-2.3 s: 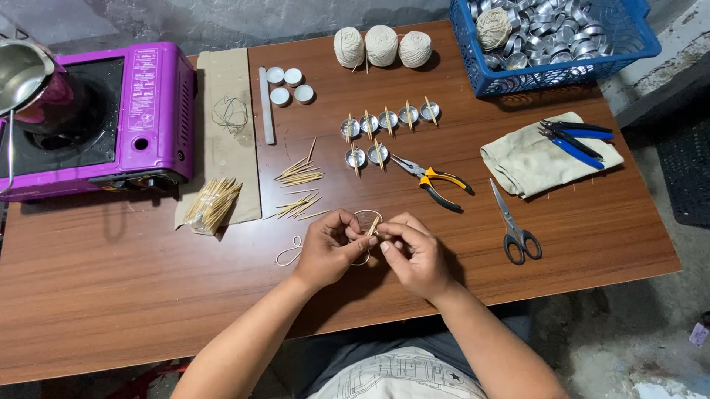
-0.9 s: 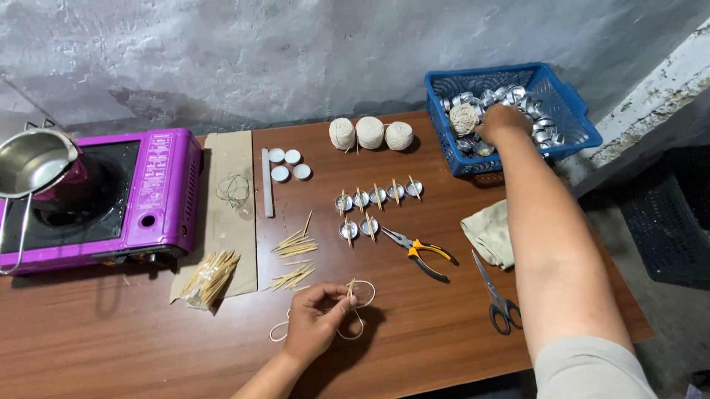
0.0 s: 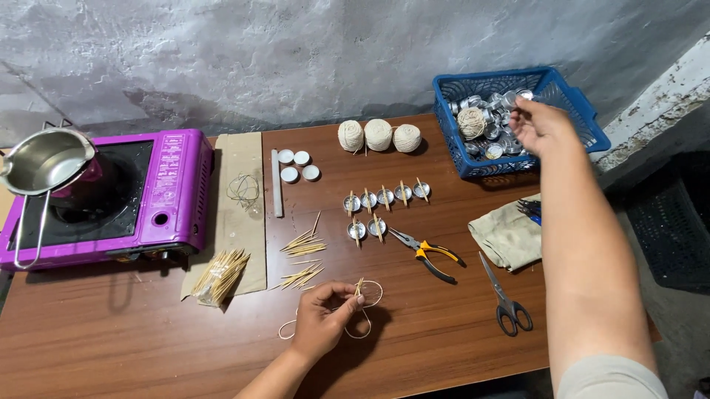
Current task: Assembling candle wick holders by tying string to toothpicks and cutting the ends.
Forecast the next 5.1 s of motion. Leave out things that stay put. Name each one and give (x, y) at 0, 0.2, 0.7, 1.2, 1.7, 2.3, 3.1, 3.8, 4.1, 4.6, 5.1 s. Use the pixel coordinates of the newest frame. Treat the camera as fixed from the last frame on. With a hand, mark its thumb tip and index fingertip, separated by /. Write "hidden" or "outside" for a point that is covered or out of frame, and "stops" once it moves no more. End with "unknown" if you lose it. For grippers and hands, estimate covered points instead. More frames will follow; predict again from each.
tied toothpick wick holder: (358, 289) (359, 285) (359, 286) (358, 286) (354, 280) (354, 292) (405, 224) (398, 223) stops
aluminium tealight cup: (524, 98) (449, 158) (401, 224) stops
yellow and black needle-nose pliers: (422, 248) (422, 248) (422, 248) (422, 248) (426, 262) (425, 276) stops
left hand: (360, 299)/(357, 294) (362, 296)/(359, 288) (363, 295)/(358, 286) (361, 296)/(356, 286) (362, 295)/(357, 286) (367, 299)/(360, 293) (371, 308)/(367, 289) (372, 311)/(368, 292) (352, 288)/(348, 282) (350, 290)/(346, 268) (350, 286)/(353, 283)
right hand: (517, 101)/(514, 105) (454, 156)/(453, 149) (411, 230)/(407, 221) (410, 230)/(403, 217) (413, 273)/(419, 253) (349, 319)/(348, 315) (412, 235)/(410, 237) (408, 236)/(409, 237) (416, 235)/(420, 234) (388, 288)/(372, 277) (374, 285)/(370, 285)

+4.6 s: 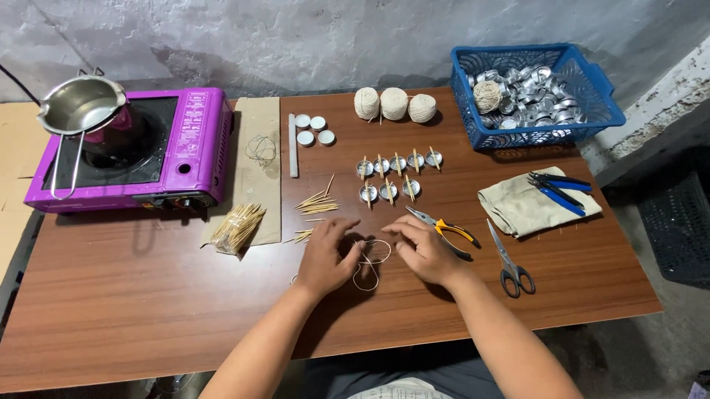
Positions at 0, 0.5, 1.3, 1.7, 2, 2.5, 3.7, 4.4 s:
left hand: (362, 244)/(359, 222) (362, 240)/(365, 237) (347, 227)/(349, 235) (346, 227)/(346, 234) (352, 232)/(352, 238) (347, 233)/(349, 232) (345, 235)/(346, 237) (358, 245)/(356, 248)
right hand: (398, 245)/(383, 233) (385, 241)/(381, 242) (411, 226)/(414, 241) (409, 238)/(414, 248) (415, 239)/(423, 249) (417, 233)/(412, 229) (409, 255)/(403, 249) (405, 237)/(404, 221)

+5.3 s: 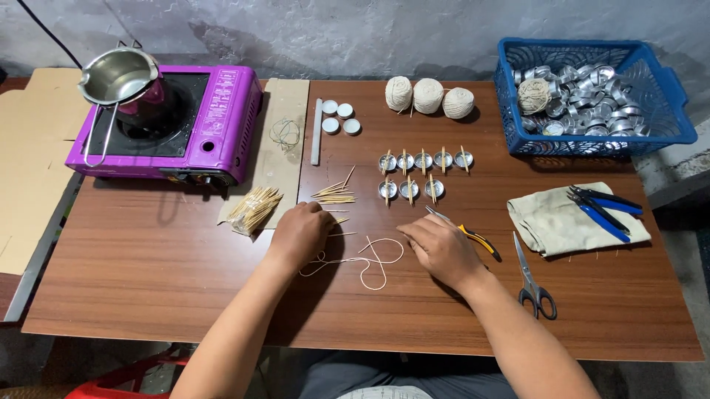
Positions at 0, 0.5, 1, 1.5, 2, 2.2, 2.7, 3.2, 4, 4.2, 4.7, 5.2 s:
small bunch of toothpicks: hidden hidden (352, 207) (357, 219) (350, 217) (352, 220) (359, 224) (363, 223) (367, 227) (378, 239) stops
left hand: (330, 226)/(328, 224) (326, 216)/(327, 214) (358, 218)/(357, 204) (359, 226)/(363, 217) (357, 221)/(355, 212) (358, 225)/(355, 216) (365, 231)/(361, 218) (365, 230)/(362, 217) (368, 235)/(367, 213) (381, 246)/(383, 235) (385, 252)/(383, 244) (386, 253)/(382, 246)
right hand: (405, 233)/(400, 233) (408, 231)/(403, 233) (409, 233)/(404, 233) (409, 233)/(405, 232) (401, 244)/(400, 238) (390, 252)/(386, 246) (396, 244)/(402, 248) (393, 248)/(396, 240) (401, 242)/(406, 242) (403, 236)/(401, 232) (398, 235)/(388, 230) (403, 231)/(398, 228)

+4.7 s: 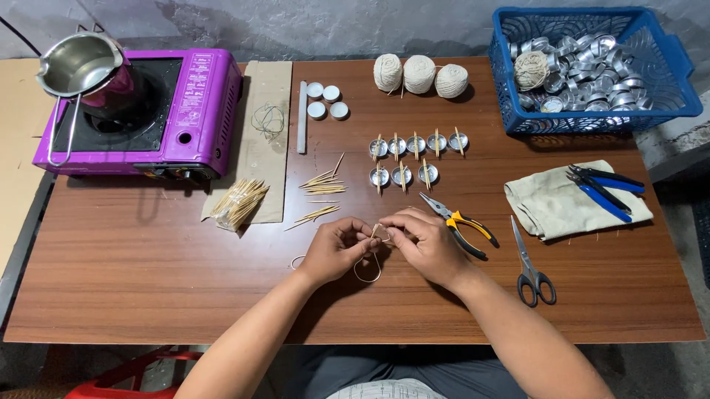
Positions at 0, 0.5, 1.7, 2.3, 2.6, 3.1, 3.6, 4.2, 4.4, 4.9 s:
left hand: (378, 244)/(375, 235) (378, 245)/(374, 237) (377, 243)/(374, 235) (377, 242)/(374, 233) (370, 233)/(365, 224) (370, 235)/(368, 227) (371, 240)/(373, 233) (372, 246)/(377, 240) (374, 246)/(375, 238) (370, 241)/(368, 231)
right hand: (390, 226)/(379, 222) (395, 222)/(389, 219) (398, 219)/(396, 217) (399, 222)/(395, 221) (393, 236)/(386, 237) (394, 234)/(386, 232) (391, 229)/(381, 216) (390, 229)/(382, 227) (390, 231)/(384, 223) (395, 228)/(389, 213)

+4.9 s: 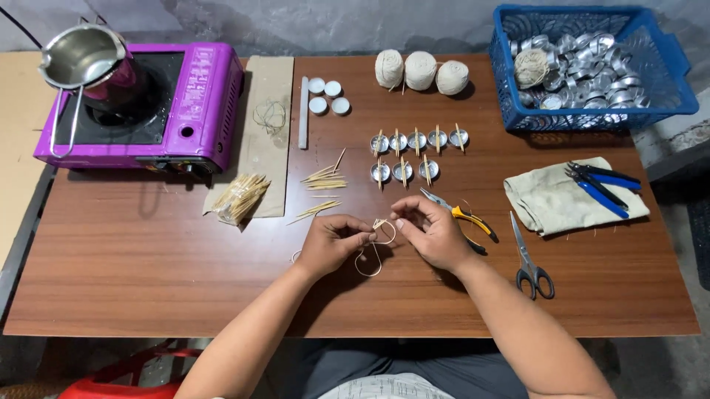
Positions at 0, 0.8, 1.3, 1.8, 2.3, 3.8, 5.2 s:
left hand: (372, 235)/(371, 225) (380, 241)/(377, 230) (380, 246)/(380, 231) (376, 238)/(375, 230) (377, 237)/(374, 227) (379, 239)/(381, 236) (377, 240)/(382, 240)
right hand: (397, 222)/(392, 206) (391, 219)/(389, 211) (397, 215)/(394, 213) (395, 222)/(391, 220) (392, 225)/(385, 225) (382, 228)/(378, 229) (384, 235)/(385, 238)

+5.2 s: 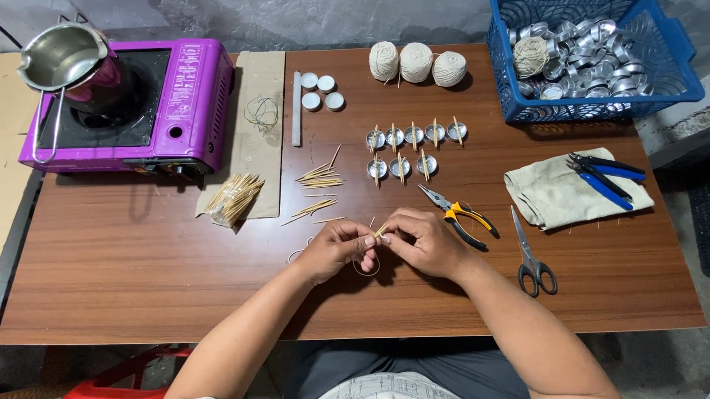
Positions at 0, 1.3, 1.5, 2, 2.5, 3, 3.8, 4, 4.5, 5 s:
right hand: (382, 235)/(384, 238) (382, 235)/(376, 238) (383, 235)/(379, 237) (388, 225)/(386, 229) (388, 226)/(384, 227) (385, 235)/(377, 221) (386, 230)/(375, 232) (385, 230)/(375, 230) (382, 230)/(376, 232) (387, 232)/(378, 236)

